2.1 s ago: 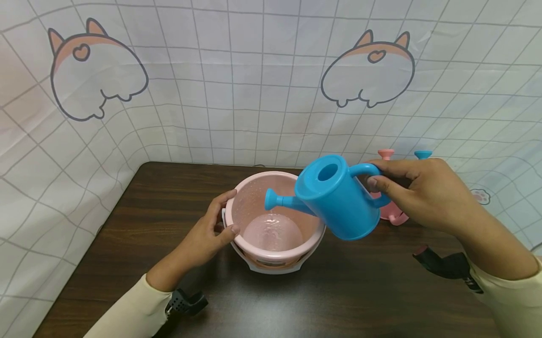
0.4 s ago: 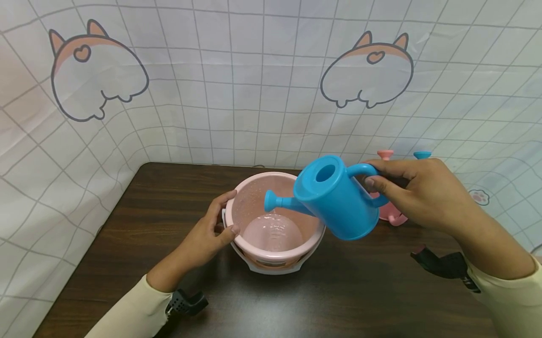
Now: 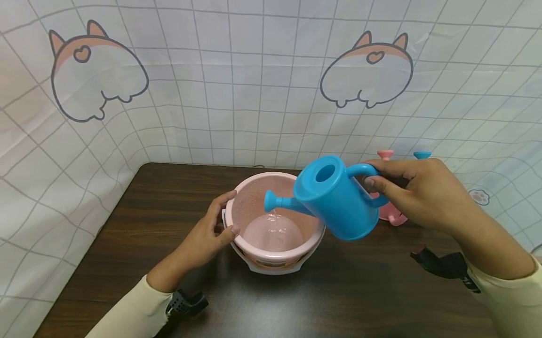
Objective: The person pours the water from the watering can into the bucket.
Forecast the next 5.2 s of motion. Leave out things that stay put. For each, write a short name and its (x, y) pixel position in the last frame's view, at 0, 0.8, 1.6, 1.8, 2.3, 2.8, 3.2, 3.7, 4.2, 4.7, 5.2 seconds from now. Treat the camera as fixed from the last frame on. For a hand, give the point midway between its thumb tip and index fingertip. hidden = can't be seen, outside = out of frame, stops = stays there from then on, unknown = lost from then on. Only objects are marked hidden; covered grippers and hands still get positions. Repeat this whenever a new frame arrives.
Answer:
right hand: (363, 176) (362, 177) (362, 175) (361, 175) (361, 179) (360, 179) (361, 176) (363, 175) (358, 174) (353, 172) (351, 170)

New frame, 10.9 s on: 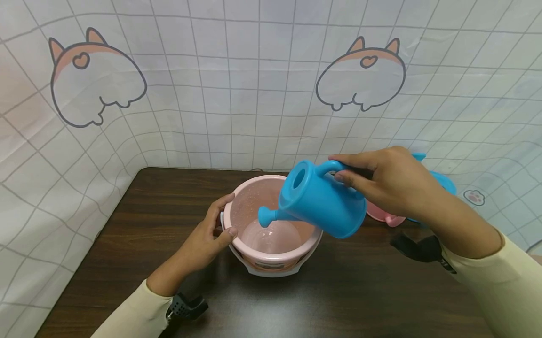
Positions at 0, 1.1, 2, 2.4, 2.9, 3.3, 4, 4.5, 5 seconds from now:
blue watering can: (323, 199) (323, 198) (320, 197) (317, 197) (316, 196) (324, 196) (341, 199) (351, 204) (354, 204)
right hand: (330, 169) (325, 168) (313, 167) (308, 166) (303, 168) (320, 167) (366, 179) (388, 199) (389, 211)

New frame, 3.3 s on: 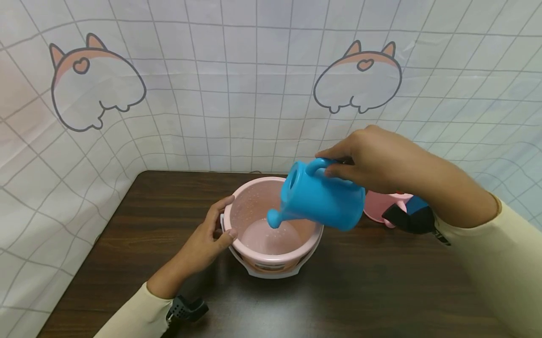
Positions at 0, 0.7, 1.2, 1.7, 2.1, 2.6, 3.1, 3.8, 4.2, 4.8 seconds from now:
blue watering can: (322, 197) (339, 200) (349, 205) (352, 205) (353, 199) (350, 194) (350, 192) (347, 192) stops
right hand: (318, 169) (364, 180) (385, 200) (387, 212) (380, 211) (369, 208) (364, 204) (357, 204) (355, 208) (369, 203)

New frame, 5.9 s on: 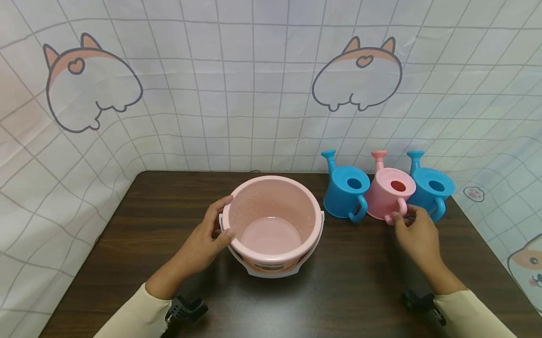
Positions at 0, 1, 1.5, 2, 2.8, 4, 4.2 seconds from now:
pink watering can: (390, 193) (390, 193) (394, 191) (403, 185) (400, 178) (367, 193) (364, 197)
right hand: (395, 208) (395, 208) (401, 206) (415, 200) (421, 196) (396, 197) (394, 199)

